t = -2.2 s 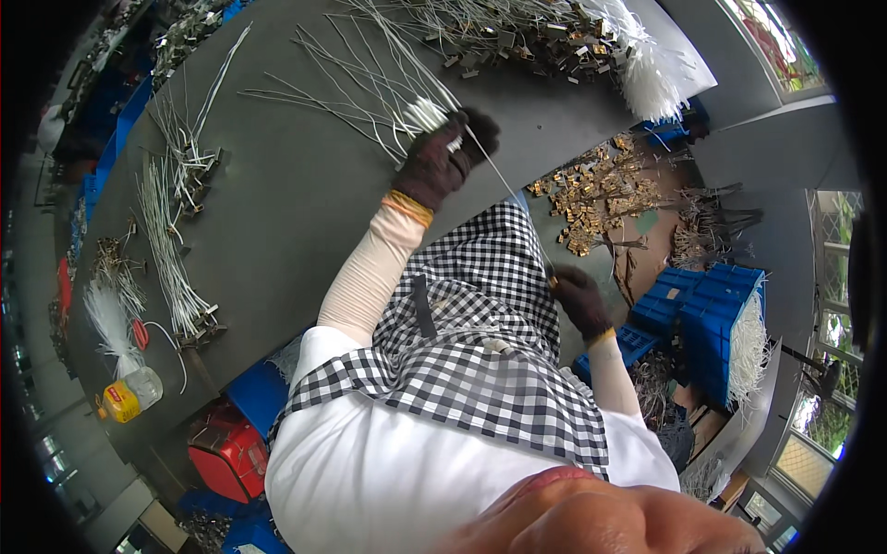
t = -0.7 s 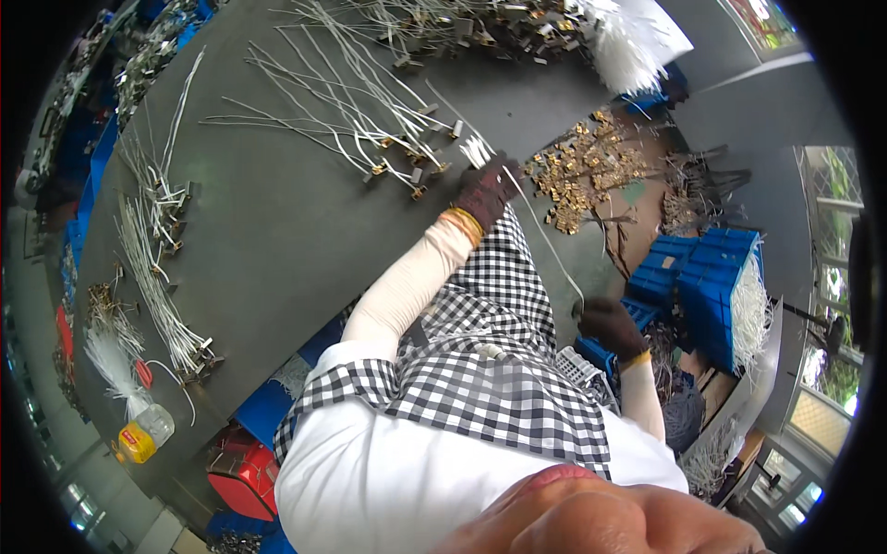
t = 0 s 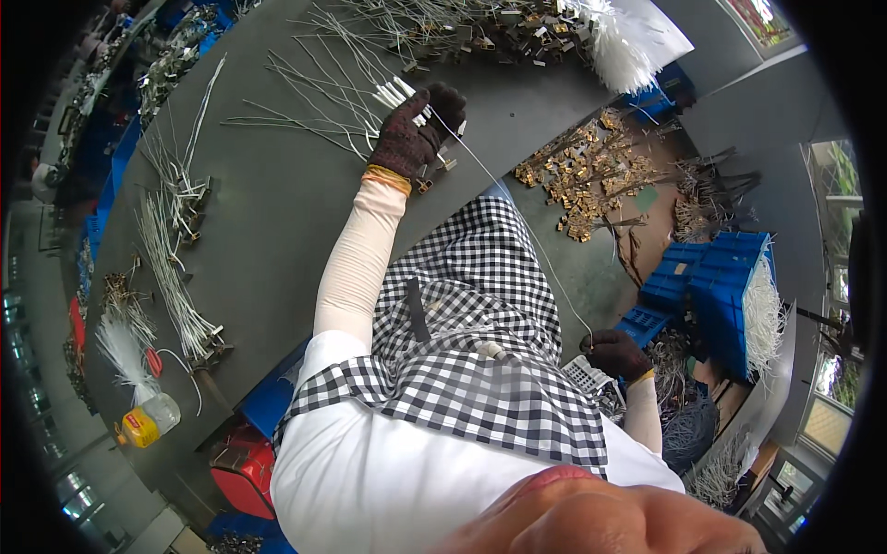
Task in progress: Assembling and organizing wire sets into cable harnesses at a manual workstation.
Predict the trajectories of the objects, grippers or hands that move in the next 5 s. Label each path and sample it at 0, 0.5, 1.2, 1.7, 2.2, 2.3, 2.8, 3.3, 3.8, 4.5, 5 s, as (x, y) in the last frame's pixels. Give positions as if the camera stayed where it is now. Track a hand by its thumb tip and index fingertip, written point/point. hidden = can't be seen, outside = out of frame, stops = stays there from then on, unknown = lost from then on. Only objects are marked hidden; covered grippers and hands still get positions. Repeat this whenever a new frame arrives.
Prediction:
bunch of short white sleeves: (396, 96) (380, 93) (449, 177) (419, 148) (344, 144) (351, 142) (442, 126) (484, 123) (441, 86) (461, 161) (370, 154)
white wire with metal terminal: (524, 222) (505, 203) (461, 130) (426, 140) hidden hidden hidden hidden hidden hidden hidden
white wire with metal terminal: hidden hidden hidden hidden hidden hidden (473, 71) (503, 134) (537, 232) (433, 135) hidden
left hand: (418, 94)/(436, 86) (401, 93)/(426, 85) (469, 203)/(482, 183) (445, 160)/(463, 164) (369, 139)/(381, 141) (377, 141)/(389, 145) (466, 131)/(478, 132) (511, 127)/(515, 130) (467, 87)/(479, 86) (488, 178)/(499, 173) (402, 146)/(411, 145)
right hand: (592, 350)/(586, 345) (589, 336)/(581, 339) (500, 211)/(482, 213) (479, 218)/(468, 199) (466, 94)/(466, 69) (467, 55)/(460, 33) (516, 111)/(513, 94) (529, 243)/(529, 239) (578, 363)/(575, 350) (509, 202)/(500, 183) (474, 113)/(476, 100)

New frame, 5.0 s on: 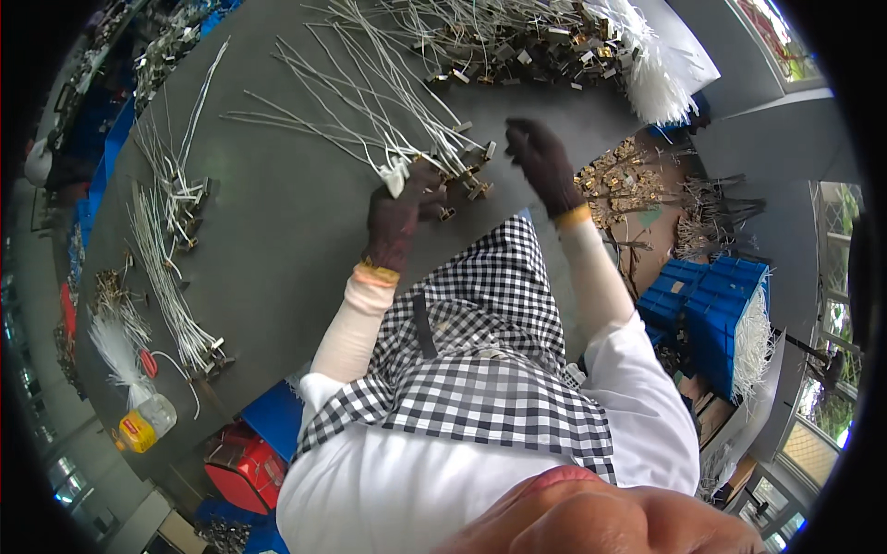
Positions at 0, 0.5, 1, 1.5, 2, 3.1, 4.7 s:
bunch of short white sleeves: (395, 176) (485, 182) (472, 121) (458, 105) (485, 203) (402, 132) (423, 93)
white wire with metal terminal: hidden (540, 113) (548, 254) (545, 253) (480, 163) hidden hidden
white wire with metal terminal: hidden hidden hidden hidden hidden (493, 44) (537, 237)
left hand: (432, 172)/(441, 169) (516, 188)/(522, 186) (512, 126)/(522, 121) (490, 112)/(502, 107) (516, 218)/(526, 217) (423, 147)/(442, 148) (447, 91)/(471, 83)
right hand: (509, 137)/(511, 121) (556, 184)/(559, 174) (585, 390)/(577, 384) (593, 384)/(585, 377) (538, 258)/(532, 246) (496, 87)/(498, 88) (591, 367)/(585, 361)

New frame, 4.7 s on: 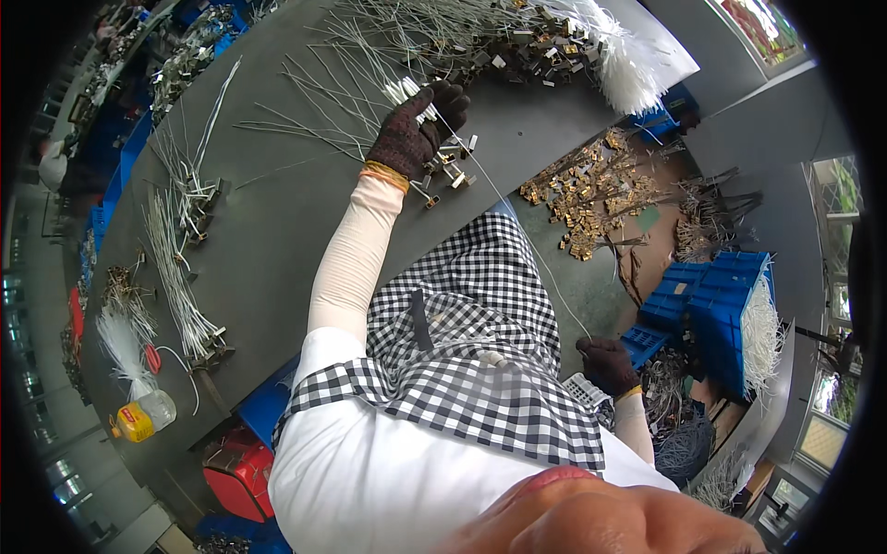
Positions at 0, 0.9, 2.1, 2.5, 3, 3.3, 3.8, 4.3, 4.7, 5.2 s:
bunch of short white sleeves: (403, 94) (416, 156) (486, 143) (443, 98) (424, 100) (412, 104) (415, 103) (402, 96) (404, 93) (440, 146)
white wire with metal terminal: (516, 217) (419, 125) hidden hidden hidden hidden hidden hidden hidden hidden
white wire with metal terminal: hidden hidden (539, 234) (527, 232) (514, 223) (504, 218) (502, 215) (504, 217) (505, 218) (476, 181)
left hand: (423, 91)/(444, 84) (446, 175)/(456, 160) (517, 164)/(527, 150) (465, 100)/(477, 96) (452, 100)/(466, 95) (436, 102)/(453, 99) (443, 106)/(462, 106) (425, 93)/(448, 91) (428, 92)/(450, 88) (462, 139)/(485, 143)
right hand: (587, 353)/(580, 348) (462, 189)/(458, 169) (594, 356)/(589, 356) (592, 368)/(590, 371) (590, 358)/(587, 364) (588, 351)/(586, 357) (588, 355)/(585, 356) (593, 352)/(591, 353) (596, 356)/(594, 356) (571, 297)/(560, 293)

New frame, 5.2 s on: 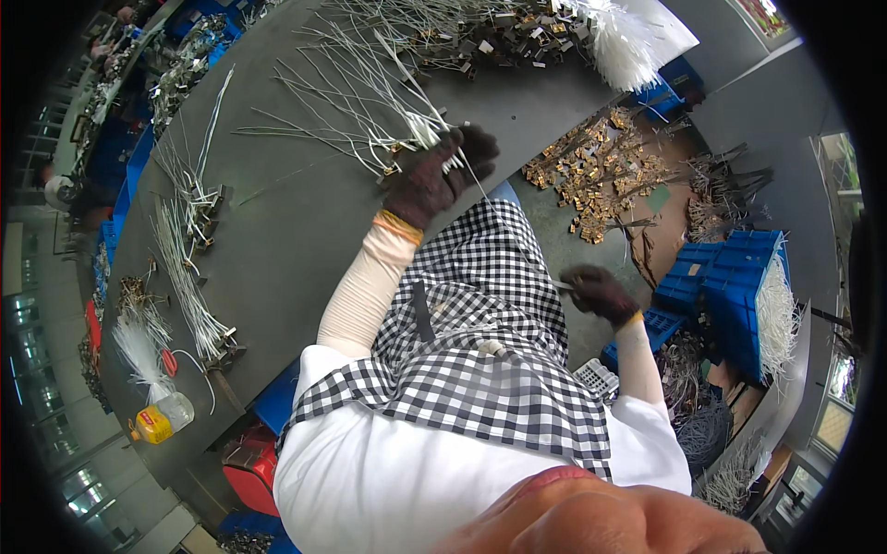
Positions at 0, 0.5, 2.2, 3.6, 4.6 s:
bunch of short white sleeves: (427, 137) (399, 154) (420, 118) (337, 112) (446, 196)
white wire with metal terminal: (468, 169) (403, 137) hidden hidden hidden
white wire with metal terminal: hidden hidden (529, 208) (488, 195) (431, 122)
left hand: (449, 128)/(473, 131) (422, 154)/(436, 154) (472, 135)/(478, 119) (357, 96)/(364, 89) (470, 191)/(478, 182)
right hand: (575, 284)/(564, 279) (477, 203)/(480, 174) (597, 340)/(592, 339) (589, 322)/(586, 322) (480, 209)/(481, 183)

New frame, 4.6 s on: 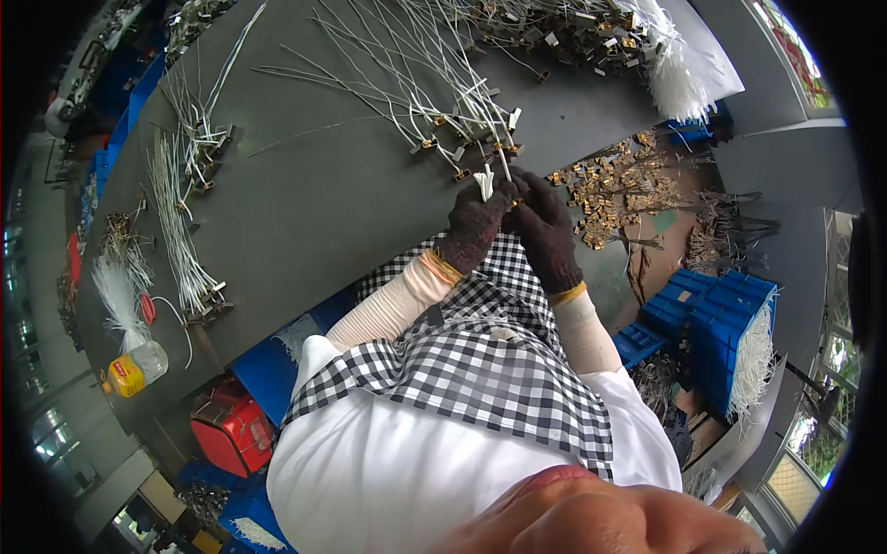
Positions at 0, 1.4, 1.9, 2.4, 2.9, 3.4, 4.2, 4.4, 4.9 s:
bunch of short white sleeves: (485, 184) (382, 175) (355, 135) (352, 79) (347, 115) (379, 98) (239, 176) (218, 180) (169, 213)
bundle of sleeved wires with metal terminals: (430, 86) (430, 86) (430, 86) (430, 86) (434, 93) (418, 93) (258, 185) (235, 193) (236, 178)
left hand: (513, 185)/(521, 178) (422, 175)/(432, 167) (377, 122)/(389, 127) (377, 74)/(379, 77) (370, 111)/(379, 112) (397, 95)/(393, 111) (254, 172)/(255, 179) (235, 180)/(230, 183) (184, 190)/(201, 181)
right hand: (518, 206)/(521, 178) (471, 170)/(464, 152) (523, 102)/(522, 87) (512, 94)/(509, 83) (476, 73)/(476, 70) (441, 89)/(450, 78) (261, 200)/(266, 199) (236, 200)/(247, 195) (455, 109)/(450, 97)

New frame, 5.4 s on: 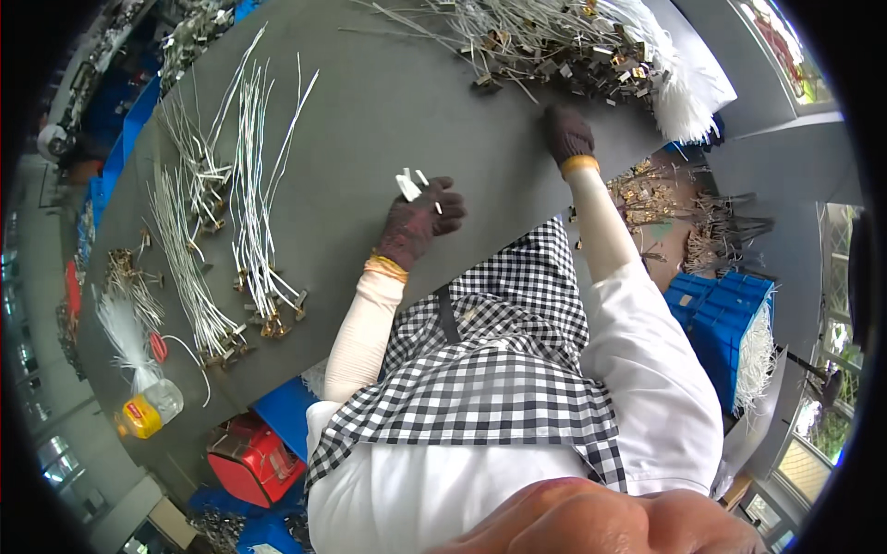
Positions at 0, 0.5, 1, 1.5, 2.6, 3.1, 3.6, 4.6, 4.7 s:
bunch of short white sleeves: (410, 186) (487, 130) (439, 106) (479, 146) (433, 151) (424, 125) (422, 143) (435, 99) (432, 100)
white wire with metal terminal: (506, 69) (580, 205) (578, 238) (556, 201) (460, 138) (458, 105) (438, 64) stops
white wire with metal terminal: hidden hidden hidden hidden hidden hidden (487, 72) (538, 231) (538, 232)
left hand: (436, 185)/(447, 186) (509, 127)/(521, 125) (460, 98)/(476, 94) (505, 145)/(523, 146) (463, 154)/(480, 149) (438, 133)/(438, 138) (454, 147)/(464, 148) (460, 101)/(473, 100) (459, 102)/(472, 101)
right hand: (545, 117)/(551, 112) (599, 316)/(592, 316) (602, 346)/(596, 346) (572, 304)/(566, 295) (503, 223)/(496, 217) (490, 184)/(489, 178) (508, 132)/(513, 121) (619, 363)/(609, 364) (622, 361)/(611, 363)

